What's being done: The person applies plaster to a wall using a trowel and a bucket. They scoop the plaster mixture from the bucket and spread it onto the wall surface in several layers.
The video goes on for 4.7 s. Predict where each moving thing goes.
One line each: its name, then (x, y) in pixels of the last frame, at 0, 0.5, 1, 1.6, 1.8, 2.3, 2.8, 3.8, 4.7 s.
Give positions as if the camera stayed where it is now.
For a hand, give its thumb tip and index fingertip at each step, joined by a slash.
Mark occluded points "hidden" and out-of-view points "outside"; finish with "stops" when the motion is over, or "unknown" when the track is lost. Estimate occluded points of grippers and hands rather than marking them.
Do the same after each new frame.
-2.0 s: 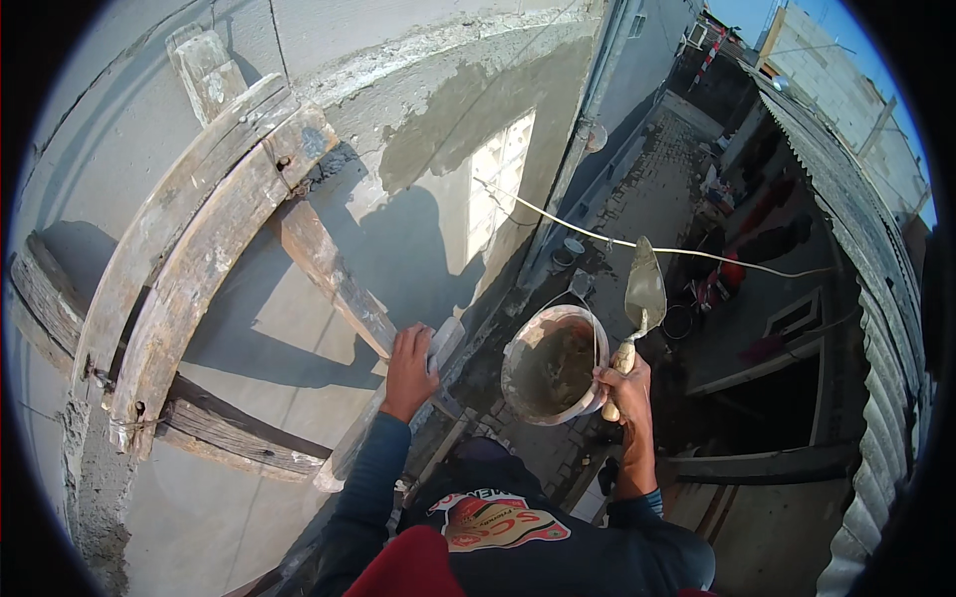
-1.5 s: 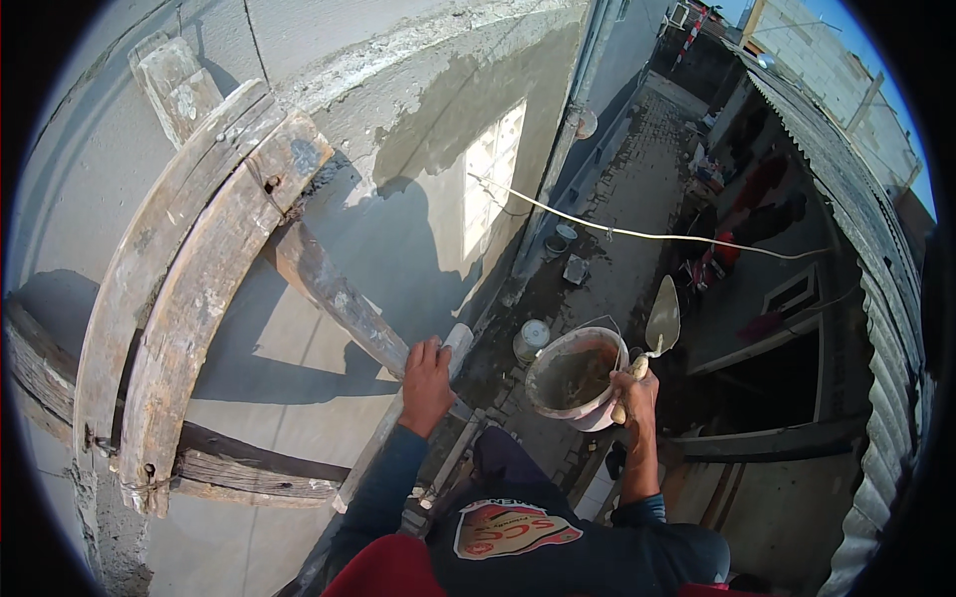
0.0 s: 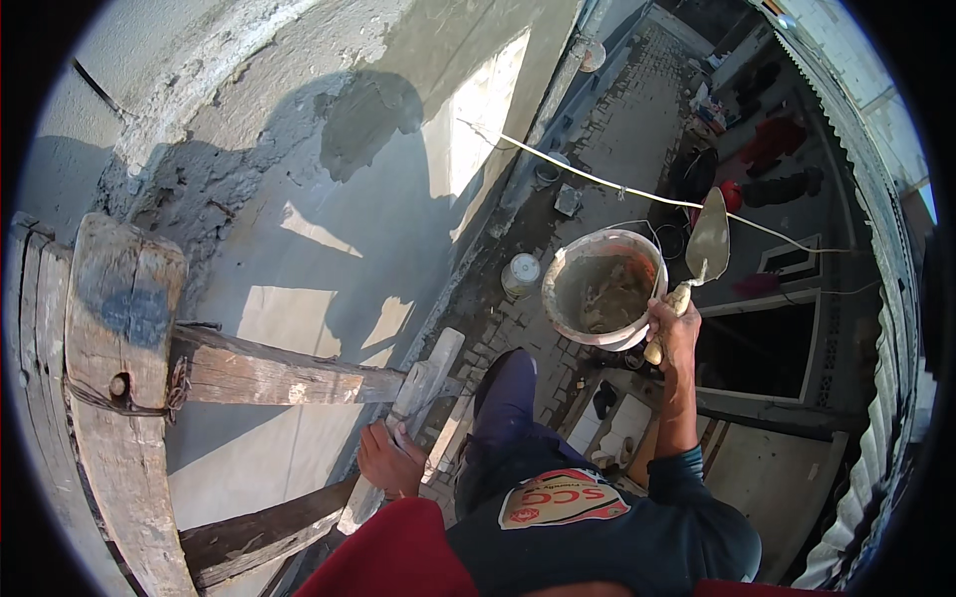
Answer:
white plastic plaster bucket: (603, 290) (602, 290) (593, 288) (589, 315) (587, 320) (549, 288) (551, 291) (572, 280) (523, 228)
wooden-handled steel trowel: (698, 269) (703, 258) (698, 258) (707, 248) (722, 250) (633, 307) (578, 287) (579, 290) (564, 260)
left hand: (399, 421)/(385, 424) (396, 423)/(383, 423) (396, 420)/(379, 414) (511, 325)/(486, 298) (522, 282)/(517, 277) (525, 261)/(510, 250) (531, 259)/(531, 233) (555, 255)/(524, 250) (471, 187)/(464, 164)
right hand: (652, 295)/(662, 295) (658, 288)/(665, 290) (652, 287)/(659, 292) (660, 310)/(669, 306) (680, 314)/(686, 311) (655, 373)/(659, 344) (607, 328)/(615, 305) (611, 326)/(608, 293) (582, 317)/(577, 291)

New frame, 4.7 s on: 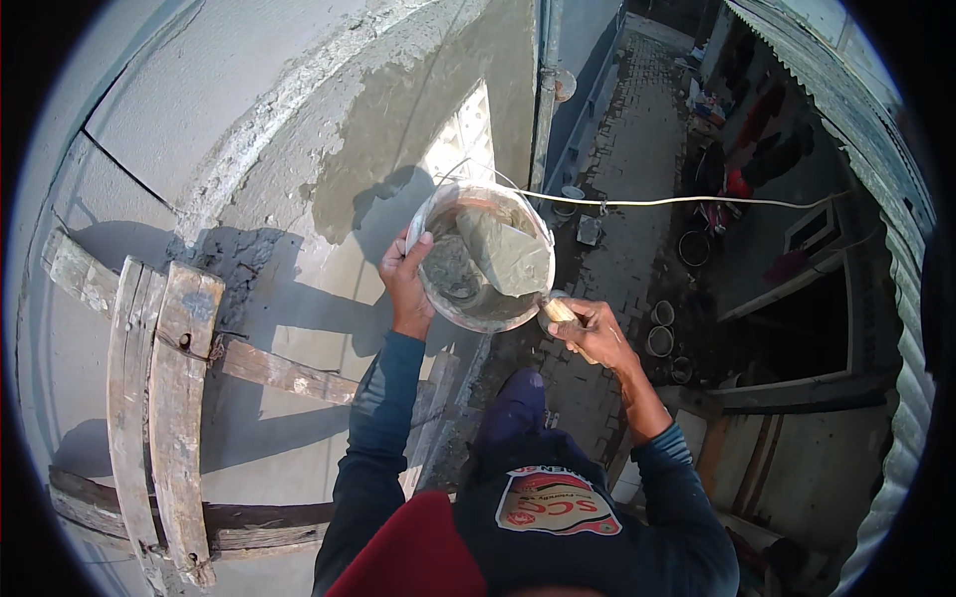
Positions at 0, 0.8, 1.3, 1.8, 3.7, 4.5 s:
white plastic plaster bucket: (480, 257) (449, 297) (463, 325) (457, 331) (470, 336) (457, 345)
wooden-handled steel trowel: (526, 278) (483, 240) (451, 94) (400, 96) (471, 207) (348, 141)
left hand: (428, 233)/(423, 217) (426, 300)/(417, 292) (460, 331)/(435, 326) (462, 335)/(435, 326) (456, 347)/(436, 356) (463, 344)/(439, 346)
right hand: (550, 324)/(546, 303) (517, 295)/(510, 275) (455, 135)/(463, 128) (393, 142)/(411, 120) (479, 225)/(470, 232) (366, 178)/(368, 186)

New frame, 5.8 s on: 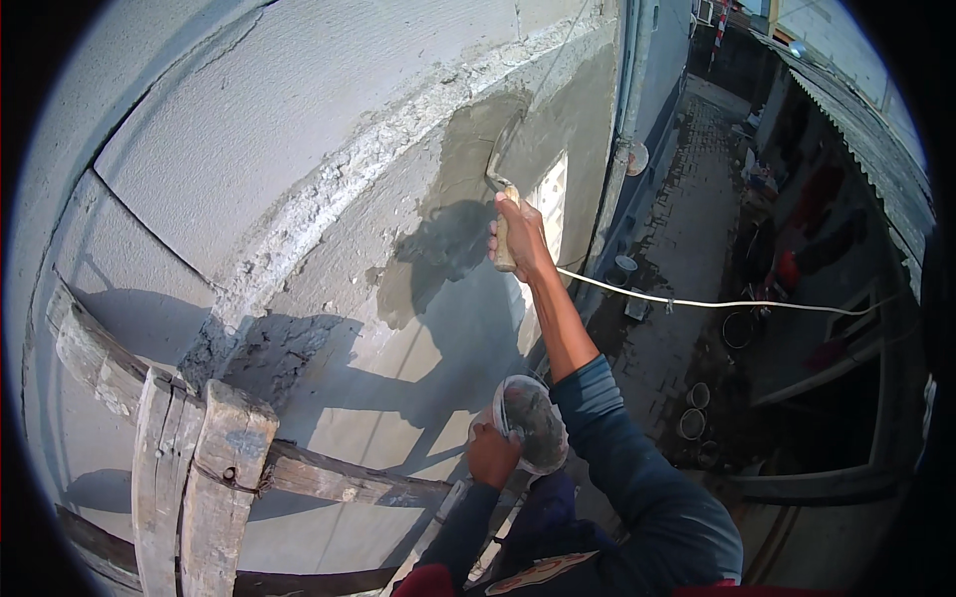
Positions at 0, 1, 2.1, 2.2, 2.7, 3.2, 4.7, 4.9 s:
wooden-handled steel trowel: (497, 172) (497, 151) (525, 145) (520, 159) (539, 147) (523, 190) (483, 236) (452, 232)
right hand: (500, 191)/(498, 205) (505, 167)/(501, 185) (529, 152)/(525, 169) (532, 162)/(528, 178) (541, 148)/(537, 164) (521, 199)/(520, 216) (485, 245)/(481, 261) (479, 258)/(472, 275)

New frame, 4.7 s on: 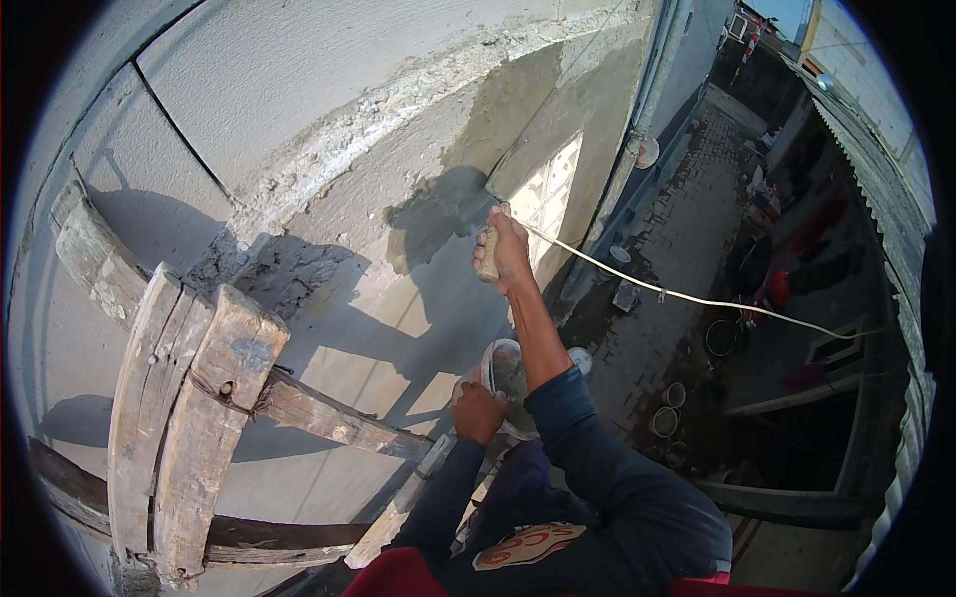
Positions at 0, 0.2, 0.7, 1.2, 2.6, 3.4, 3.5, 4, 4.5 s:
wooden-handled steel trowel: (493, 194) (466, 184) (491, 185) (436, 150) (509, 207) (505, 150) (515, 144) (521, 86) (528, 72)
right hand: (495, 203)/(488, 218) (490, 212)/(479, 229) (498, 214)/(495, 227) (436, 190)/(442, 203) (514, 225)/(505, 239) (516, 173)/(511, 189) (530, 167)/(522, 183) (529, 113)/(524, 124) (530, 97)/(531, 112)

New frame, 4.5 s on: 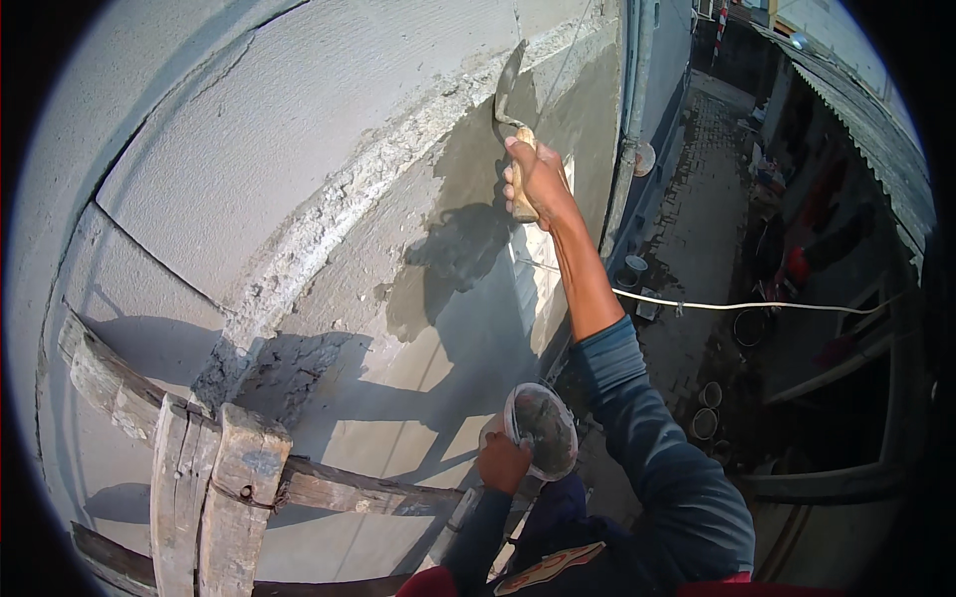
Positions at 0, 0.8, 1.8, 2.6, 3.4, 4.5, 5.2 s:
white plastic plaster bucket: (532, 433) (536, 434) (544, 397) (550, 414) (574, 415) (563, 360) (586, 387)
wooden-handled steel trowel: (505, 113) (520, 198) (634, 390) (590, 418) (580, 450) (656, 430) (577, 447)
left hand: (527, 439)/(504, 439) (531, 437)/(508, 435) (522, 409)/(507, 403) (545, 406)/(559, 372) (521, 403)/(522, 384) (517, 347)/(516, 338) (541, 367)/(545, 328)
right hand: (512, 140)/(516, 155) (518, 205)/(519, 221) (642, 431)/(648, 425) (602, 434)/(605, 420) (618, 469)/(598, 471) (669, 486)/(683, 453) (587, 503)/(596, 475)

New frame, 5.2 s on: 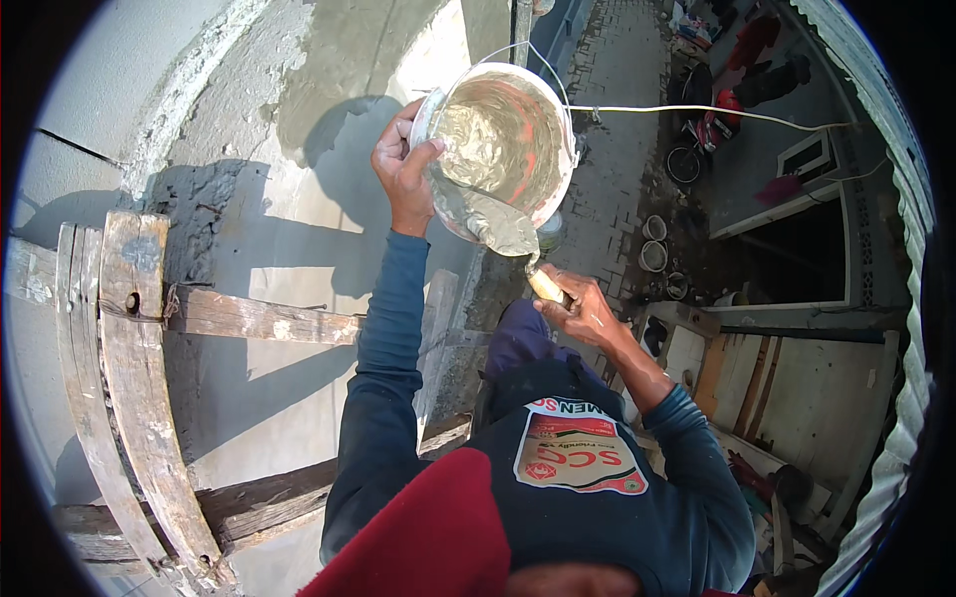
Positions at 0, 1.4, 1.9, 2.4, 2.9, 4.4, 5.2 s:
white plastic plaster bucket: (494, 152) (450, 242) (465, 248) (463, 256) (456, 251) (463, 252) (465, 180)
wooden-handled steel trowel: (511, 242) (453, 25) outside outside outside outside (571, 201)
left hand: (439, 138)/(435, 102) (441, 241)/(419, 244) (453, 251)/(427, 256) (449, 255)/(425, 260) (451, 256)/(428, 261) (453, 256)/(429, 262) (426, 137)/(423, 143)
right hand: (541, 302)/(541, 271) (455, 71)/(458, 68) outside (401, 9)/outside outside outside (620, 237)/(620, 206)

